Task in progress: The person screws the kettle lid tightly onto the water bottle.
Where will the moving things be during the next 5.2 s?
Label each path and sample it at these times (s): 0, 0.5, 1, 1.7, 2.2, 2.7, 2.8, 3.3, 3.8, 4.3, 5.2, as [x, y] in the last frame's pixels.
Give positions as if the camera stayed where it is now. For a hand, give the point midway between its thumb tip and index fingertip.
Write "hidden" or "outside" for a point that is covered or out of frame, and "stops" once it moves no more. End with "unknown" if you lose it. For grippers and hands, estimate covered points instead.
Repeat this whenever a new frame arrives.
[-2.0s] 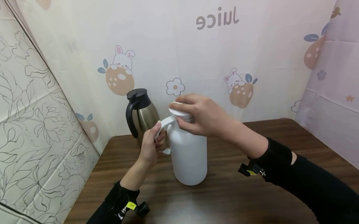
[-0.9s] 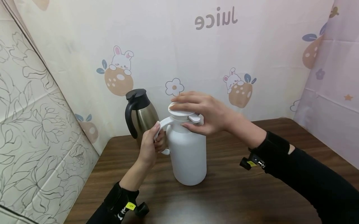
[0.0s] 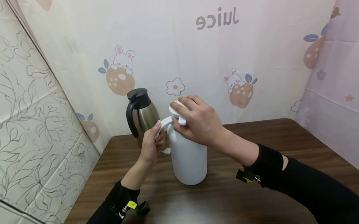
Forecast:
right hand: [179, 112] [176, 119] [178, 116] [172, 112] [175, 113] [177, 113] [177, 112] [175, 109] [180, 110] [177, 111] [178, 115]

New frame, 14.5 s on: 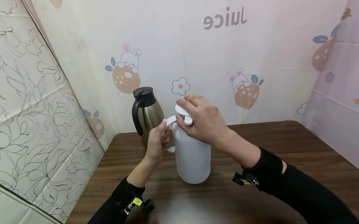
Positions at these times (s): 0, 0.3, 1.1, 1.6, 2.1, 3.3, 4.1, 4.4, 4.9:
white thermos jug: [192, 152] [193, 151] [193, 153] [193, 153] [193, 151] [192, 152] [189, 146] [190, 140] [189, 131]
white screw lid with lever: [183, 111] [186, 113] [183, 112] [187, 113] [185, 112] [183, 112] [190, 107] [189, 103] [184, 97]
left hand: [170, 131] [170, 131] [169, 130] [169, 131] [169, 131] [172, 136] [172, 136] [179, 135] [189, 132]
right hand: [183, 110] [183, 115] [182, 113] [180, 119] [179, 117] [177, 113] [195, 135] [198, 130] [199, 123]

